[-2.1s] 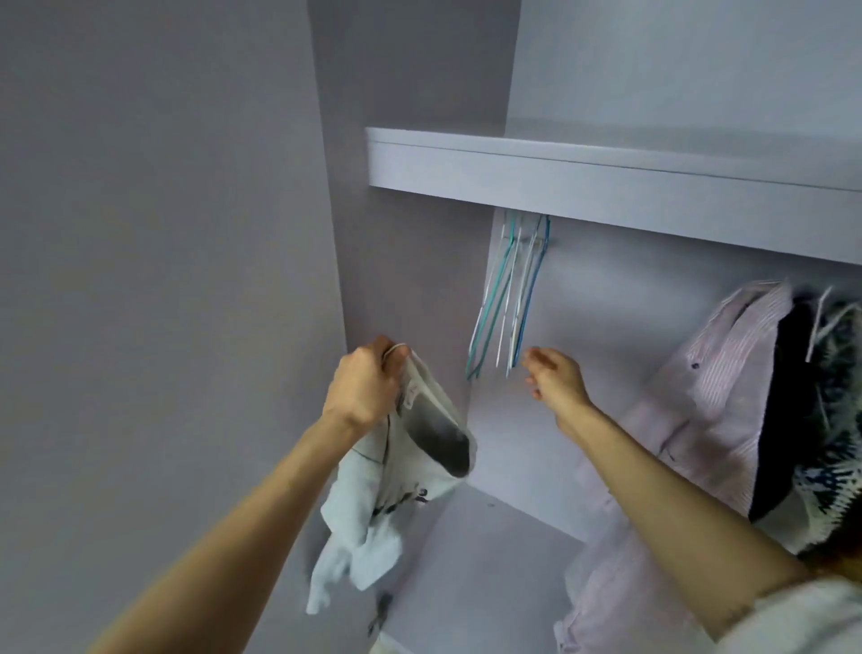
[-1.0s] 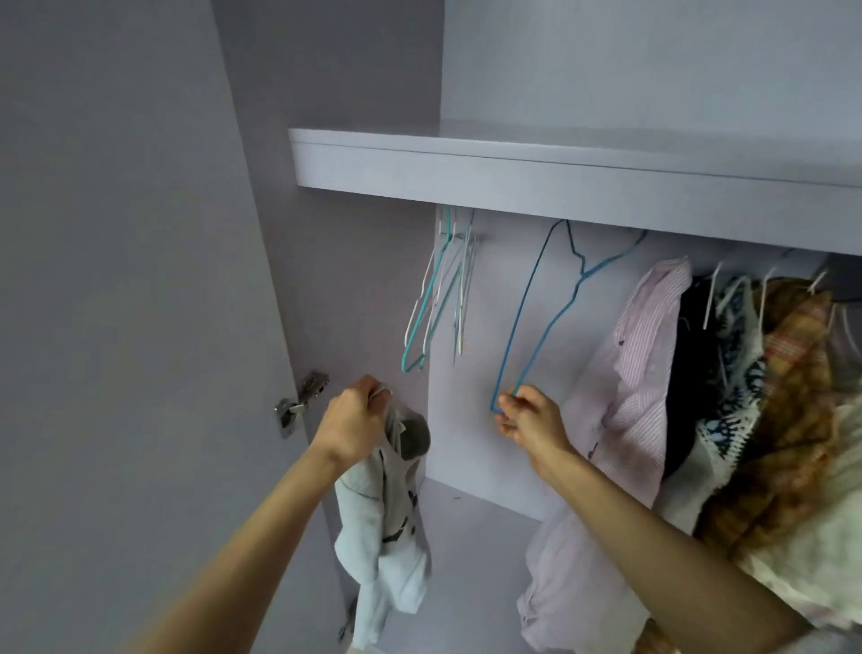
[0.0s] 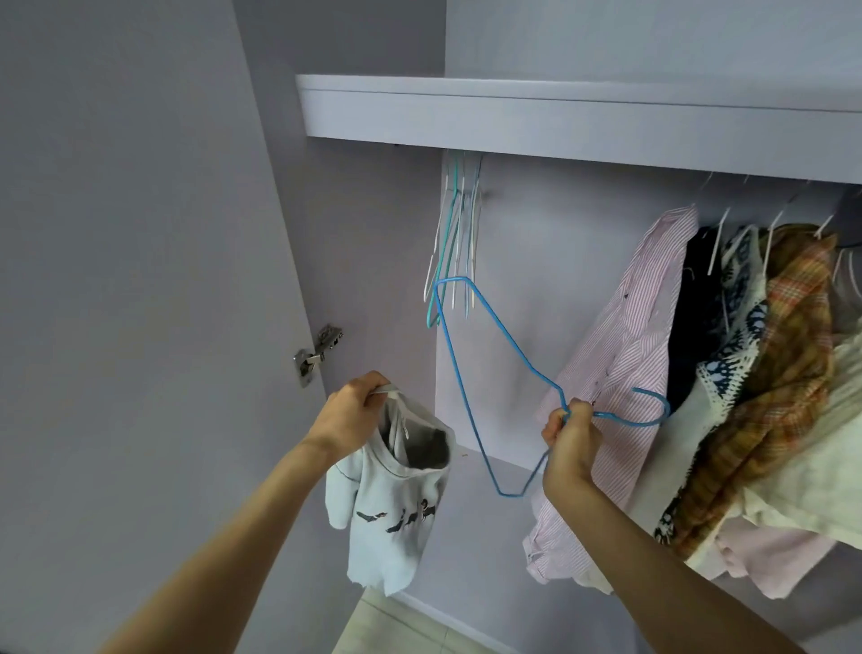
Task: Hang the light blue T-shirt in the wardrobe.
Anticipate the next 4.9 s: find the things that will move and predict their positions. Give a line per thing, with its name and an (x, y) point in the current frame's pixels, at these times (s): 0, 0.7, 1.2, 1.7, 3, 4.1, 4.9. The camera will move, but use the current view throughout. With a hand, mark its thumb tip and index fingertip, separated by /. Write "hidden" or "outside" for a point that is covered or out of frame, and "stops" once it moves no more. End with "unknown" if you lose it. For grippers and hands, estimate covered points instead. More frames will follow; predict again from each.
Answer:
light blue T-shirt with dachshund print: (391, 502) (418, 504) (412, 480) (405, 479) (441, 479) (482, 466) (412, 466)
blue wire hanger: (519, 391) (471, 387) (479, 368) (448, 369) (454, 336) (483, 324) (439, 343)
left hand: (374, 390)/(391, 395) (344, 340)/(363, 345) (321, 390)/(335, 387) (371, 385)/(356, 402) (349, 357)/(352, 360) (367, 346)/(358, 328) (391, 345)/(390, 357)
right hand: (567, 405)/(562, 426) (519, 381)/(503, 383) (497, 343)/(495, 369) (462, 342)/(463, 363) (525, 357)/(516, 364) (589, 354)/(581, 355) (592, 397)/(589, 360)

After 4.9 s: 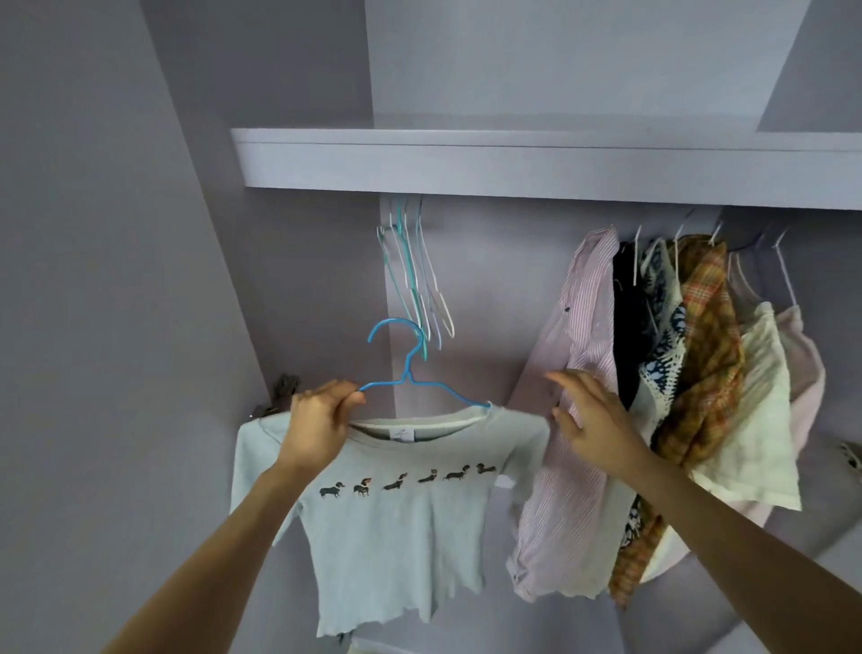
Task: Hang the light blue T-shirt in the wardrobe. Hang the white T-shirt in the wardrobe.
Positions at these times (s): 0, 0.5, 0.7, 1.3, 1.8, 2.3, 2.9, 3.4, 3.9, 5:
light blue T-shirt with dachshund print: (397, 512) (519, 521) (576, 513) (563, 380) (548, 388) (564, 385) stops
blue wire hanger: (409, 383) (493, 410) (536, 353) (593, 244) (585, 253) stops
left hand: (358, 389)/(358, 401) (414, 393)/(412, 377) (425, 350)/(428, 331) (511, 253)/(521, 173) (492, 264)/(503, 198) (335, 450)/(330, 415) unknown
right hand: (556, 412)/(548, 378) (615, 441)/(613, 452) (619, 405)/(609, 411) (593, 310)/(606, 302) (574, 322)/(574, 319) (424, 444)/(409, 462) unknown

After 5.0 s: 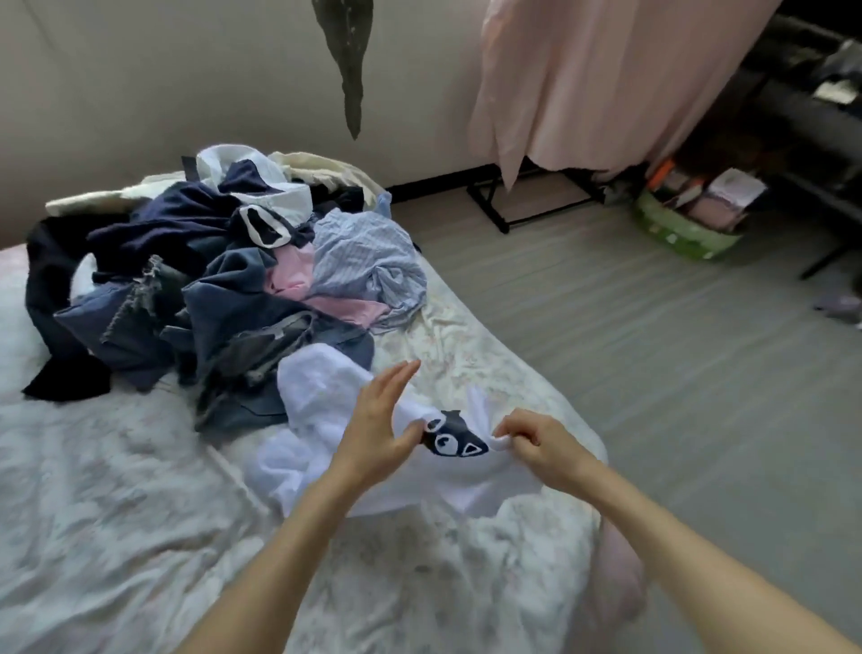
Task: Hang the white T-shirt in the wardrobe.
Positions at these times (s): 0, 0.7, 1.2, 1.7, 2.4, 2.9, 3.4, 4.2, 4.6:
white T-shirt with black cat print: (397, 452) outside hidden hidden hidden hidden hidden hidden hidden
left hand: (420, 417)/(417, 357) outside unknown
right hand: (514, 438)/(490, 446) outside unknown

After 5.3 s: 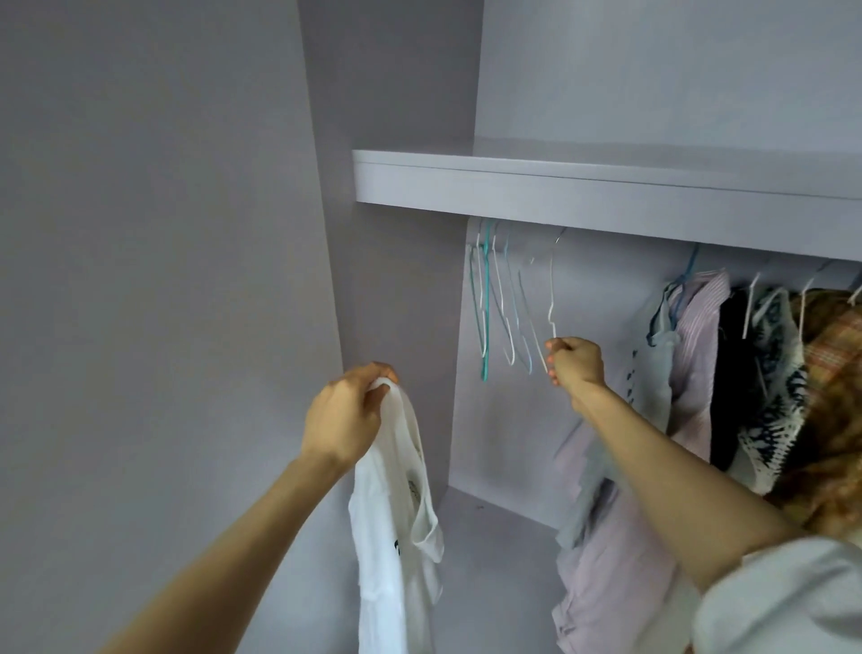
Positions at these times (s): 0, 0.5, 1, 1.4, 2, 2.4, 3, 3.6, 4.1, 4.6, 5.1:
white T-shirt with black cat print: (395, 526) (425, 551) (432, 597) (427, 648) (435, 628) (417, 614) (436, 606) (481, 589) (468, 570) (469, 592) (482, 605)
white hanger with metal hook: (543, 310) (589, 329) (681, 441) (665, 482) (565, 476) (546, 410) (513, 480) (556, 432) (536, 431) (554, 430) (545, 452)
left hand: (373, 385)/(394, 378) (404, 400)/(428, 398) (430, 441)/(446, 448) (450, 458)/(449, 447) (408, 464)/(413, 480) (409, 462)/(415, 470) (374, 374)/(390, 376) (389, 430)/(378, 460) (390, 455)/(390, 423) (401, 441)/(410, 427) (411, 441)/(417, 444)
right hand: (560, 352)/(546, 355) (587, 405)/(575, 402) (579, 510)/(574, 530) (641, 499)/(636, 530) (627, 474)/(630, 519) (616, 428)/(610, 473) (544, 477)/(544, 521) (564, 395)/(559, 425) (542, 396)/(543, 425) (565, 393)/(563, 424) (552, 410)/(562, 450)

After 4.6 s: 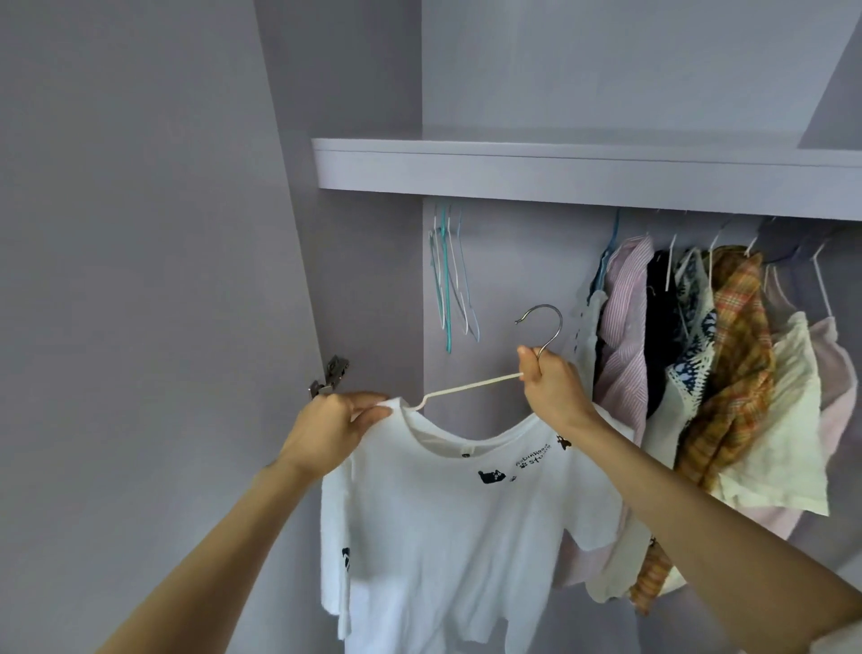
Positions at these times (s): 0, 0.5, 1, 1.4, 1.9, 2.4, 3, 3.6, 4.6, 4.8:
white T-shirt with black cat print: (458, 526) (470, 533) (441, 530) (429, 516) (448, 520) (541, 559) (540, 402) (544, 393) hidden hidden
white hanger with metal hook: (519, 378) (514, 393) (480, 377) (457, 361) (468, 365) (508, 409) (570, 262) (570, 255) hidden hidden
left hand: (384, 405)/(391, 393) (394, 402)/(399, 407) (387, 389)/(392, 398) (360, 376)/(366, 386) (374, 381)/(380, 388) (416, 381)/(414, 353) (475, 248)/(489, 183) (500, 243)/(504, 177) outside unknown
right hand: (525, 346)/(526, 375) (516, 362)/(527, 393) (539, 385)/(522, 370) (610, 419)/(609, 420) (593, 419)/(583, 391) (593, 445)/(590, 456) (593, 315)/(585, 326) (565, 322)/(573, 305) outside outside

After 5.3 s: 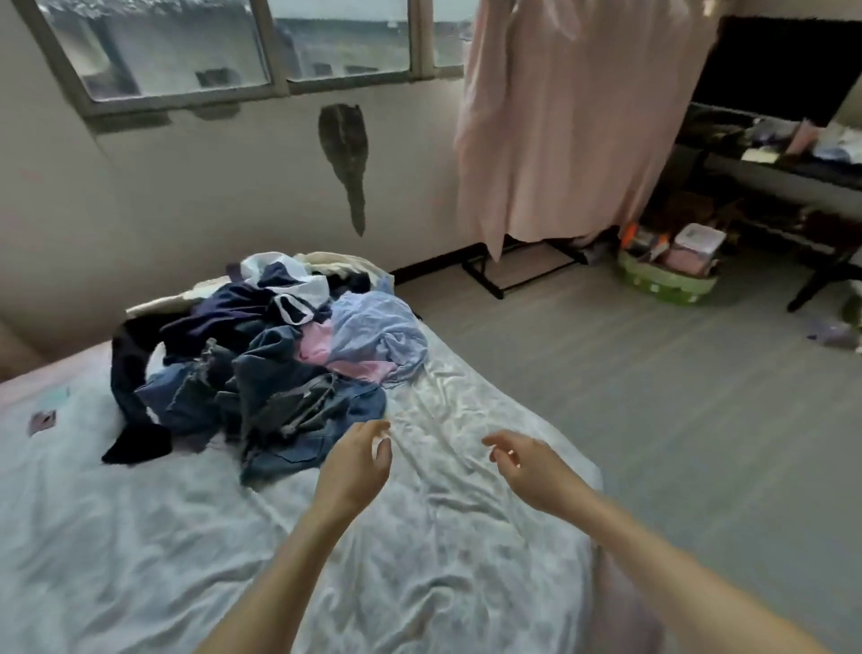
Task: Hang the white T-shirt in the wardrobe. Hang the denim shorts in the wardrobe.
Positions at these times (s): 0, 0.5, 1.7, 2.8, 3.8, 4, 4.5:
frayed denim garment (shorts): (296, 402) (296, 402) (413, 510) (496, 485) hidden hidden hidden
left hand: (385, 438)/(389, 424) (298, 456)/(289, 443) (396, 508)/(383, 473) (483, 464)/(482, 443) unknown
right hand: (497, 448)/(480, 439) (356, 430)/(344, 402) (510, 531)/(506, 525) (664, 482)/(656, 467) unknown

